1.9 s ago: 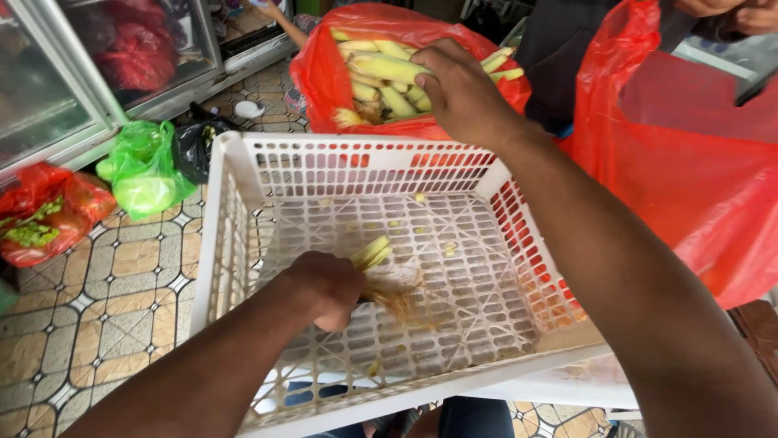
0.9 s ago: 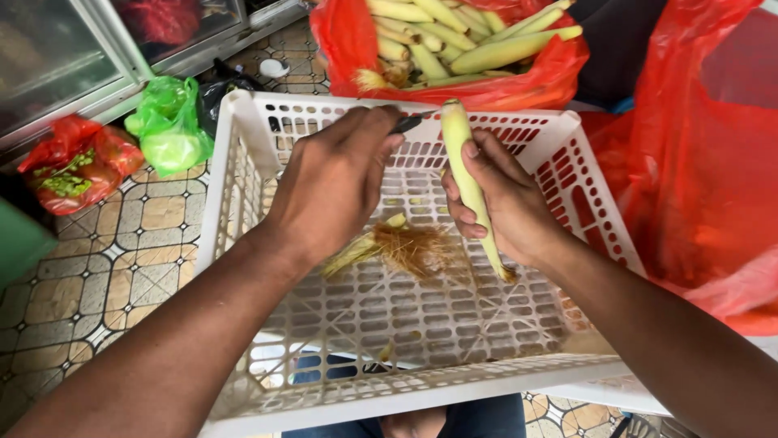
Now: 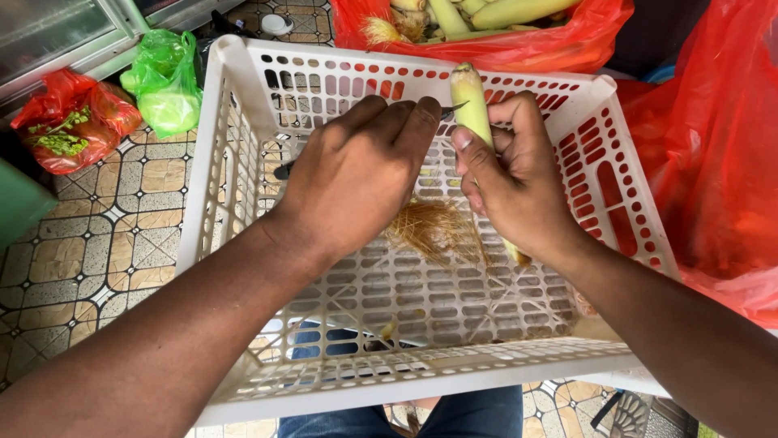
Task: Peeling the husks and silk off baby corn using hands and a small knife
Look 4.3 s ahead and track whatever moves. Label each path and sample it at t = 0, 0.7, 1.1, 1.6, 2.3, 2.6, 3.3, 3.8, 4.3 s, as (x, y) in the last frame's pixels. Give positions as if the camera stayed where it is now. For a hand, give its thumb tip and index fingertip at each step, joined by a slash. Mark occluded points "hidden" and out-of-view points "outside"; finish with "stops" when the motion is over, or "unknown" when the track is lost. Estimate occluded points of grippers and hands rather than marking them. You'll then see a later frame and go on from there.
black utility knife: (442, 113) (445, 113) (445, 113) (443, 110) (441, 111) (441, 111) (439, 106) (423, 134) (423, 143)
baby corn ear: (483, 152) (483, 157) (483, 154) (484, 150) (484, 159) (484, 164) (490, 160) (465, 138) (466, 133)
left hand: (400, 137)/(428, 105) (412, 134)/(435, 109) (413, 138)/(437, 105) (411, 135)/(432, 104) (412, 137)/(432, 103) (409, 138)/(432, 102) (401, 130)/(429, 101) (437, 140)/(435, 138) (435, 151)/(436, 139)
right hand: (458, 138)/(484, 133) (462, 143)/(478, 136) (445, 161)/(471, 125) (454, 148)/(479, 129) (468, 135)/(465, 137) (459, 144)/(474, 138) (498, 124)/(456, 137) (483, 127)/(460, 109) (482, 128)/(470, 90)

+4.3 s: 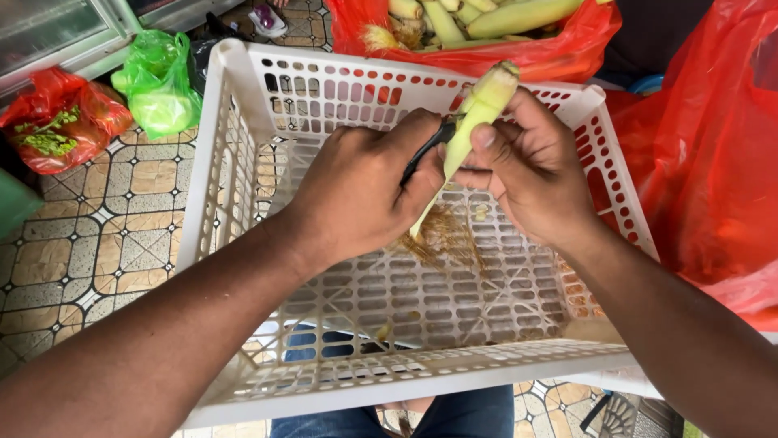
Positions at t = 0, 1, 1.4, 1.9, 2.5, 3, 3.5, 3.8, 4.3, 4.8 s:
black utility knife: (425, 148) (437, 158) (436, 145) (452, 157) (365, 231) (307, 280) stops
baby corn ear: (464, 140) (534, 91) (477, 131) (523, 94) (571, 76) (500, 98) (470, 136) (474, 126) (485, 125) (501, 129)
left hand: (435, 157)/(436, 145) (434, 171)/(436, 162) (439, 157)/(440, 134) (437, 178)/(441, 166) (379, 243)/(371, 253) (462, 170)/(456, 171) (437, 160)/(423, 181) (432, 144)/(405, 171) (424, 144)/(424, 145) (503, 217)/(462, 65)
right hand: (480, 135)/(468, 99) (568, 79)/(566, 40) (484, 141)/(480, 113) (543, 97)/(532, 57) (659, 21)/outside (532, 99)/(502, 56) (515, 109)/(502, 81) (509, 116)/(529, 63) (514, 92)/(505, 77) (503, 129)/(486, 103)

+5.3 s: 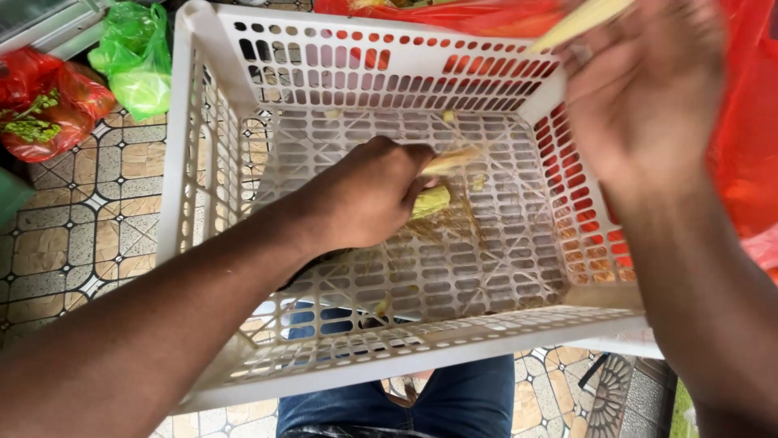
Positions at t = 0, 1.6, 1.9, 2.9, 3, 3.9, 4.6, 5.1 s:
black utility knife: (304, 268) (304, 268) (304, 268) (304, 268) (304, 268) (304, 268) (293, 267) (350, 223)
baby corn ear: (586, 21) outside outside outside outside hidden hidden hidden
baby corn ear: hidden hidden hidden hidden hidden (314, 185) (260, 192) (283, 191)
left hand: (432, 190)/(431, 194) (373, 133)/(374, 132) (398, 199)/(388, 196) outside outside (403, 176)/(381, 185) (309, 276)/(340, 218) (357, 228)/(376, 207)
right hand: outside/(623, 2) outside unknown

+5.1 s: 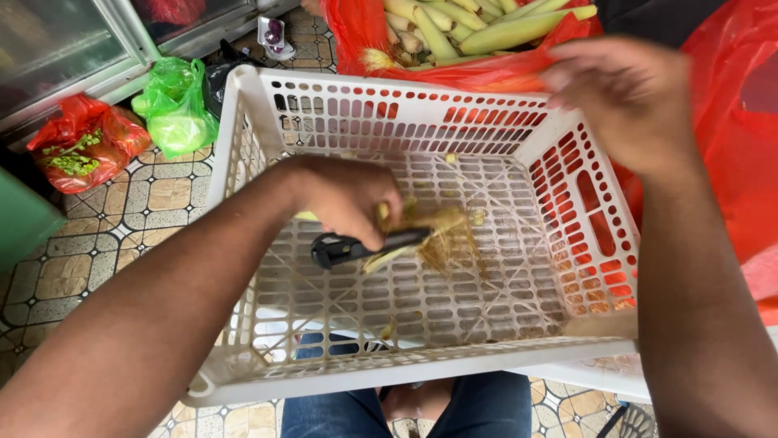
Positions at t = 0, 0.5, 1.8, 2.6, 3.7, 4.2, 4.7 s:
black utility knife: (368, 245) (428, 79) (431, 93) (429, 113) hidden hidden hidden
baby corn ear: (311, 215) (373, 156) (459, 150) (454, 119) hidden (441, 144) (455, 160)
left hand: (374, 249)/(391, 232) (418, 104)/(425, 41) (387, 123)/(423, 84) (376, 143)/(401, 123) unknown
right hand: (556, 78)/(559, 56) (463, 139)/(446, 121) (461, 121)/(458, 131) (442, 133)/(453, 115) unknown

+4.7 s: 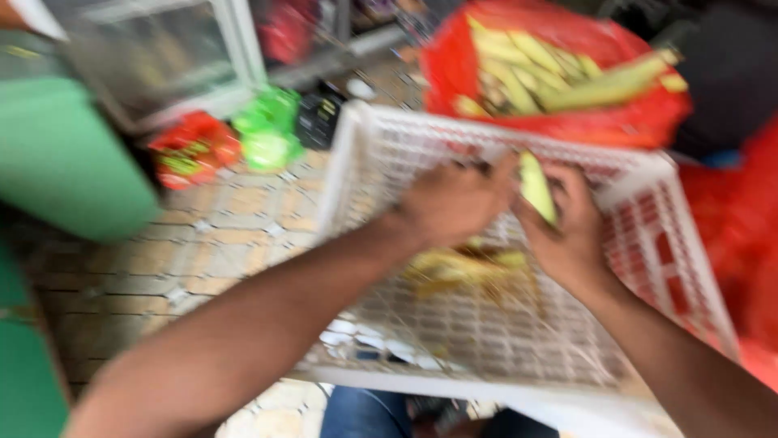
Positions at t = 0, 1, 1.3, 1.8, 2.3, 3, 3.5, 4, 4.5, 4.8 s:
left hand: (504, 190)/(507, 164) (487, 176)/(495, 165) (487, 183)/(500, 160) (502, 181)/(508, 155) (493, 182)/(504, 155) (489, 183)/(498, 158) (489, 180)/(496, 158) stops
right hand: (516, 198)/(541, 167) (520, 196)/(530, 177) (505, 206)/(535, 183) (516, 197)/(532, 189) (514, 199)/(524, 193) (505, 201)/(537, 183) (509, 191)/(528, 181) (510, 190)/(530, 182) (513, 188)/(533, 188) (502, 196)/(520, 186)

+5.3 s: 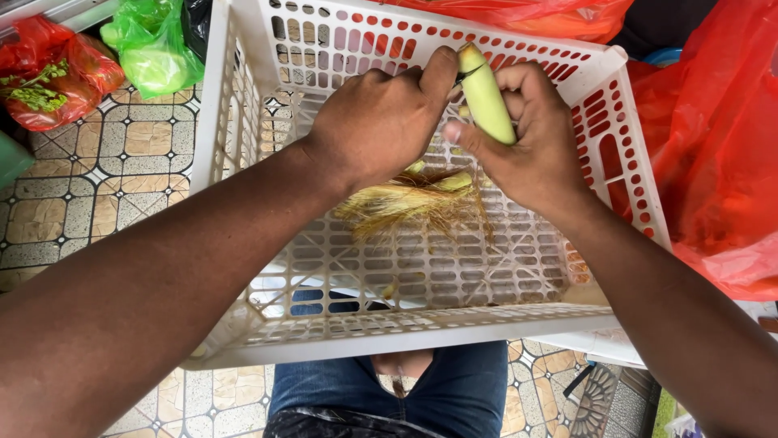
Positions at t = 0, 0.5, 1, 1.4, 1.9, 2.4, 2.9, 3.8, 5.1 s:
black utility knife: (461, 77) (463, 65) (469, 65) (467, 65) (472, 85) (427, 157) (393, 211) stops
baby corn ear: (486, 96) (492, 92) (488, 102) (479, 103) (495, 84) (560, 52) (488, 86) (469, 96) (513, 71)
left hand: (432, 102)/(442, 66) (468, 89)/(453, 61) (474, 84)/(466, 72) (473, 81)/(468, 71) (473, 105)/(473, 66) (427, 211)/(465, 171) (497, 107)/(481, 94) (441, 92)/(437, 97) (504, 121)/(507, 31)
right hand: (448, 127)/(478, 92) (499, 87)/(474, 92) (503, 86)/(483, 76) (491, 90)/(481, 86) (517, 71)/(502, 53) (631, 16)/outside (517, 69)/(486, 48) (501, 77)/(493, 38) (530, 62)/(536, 36)

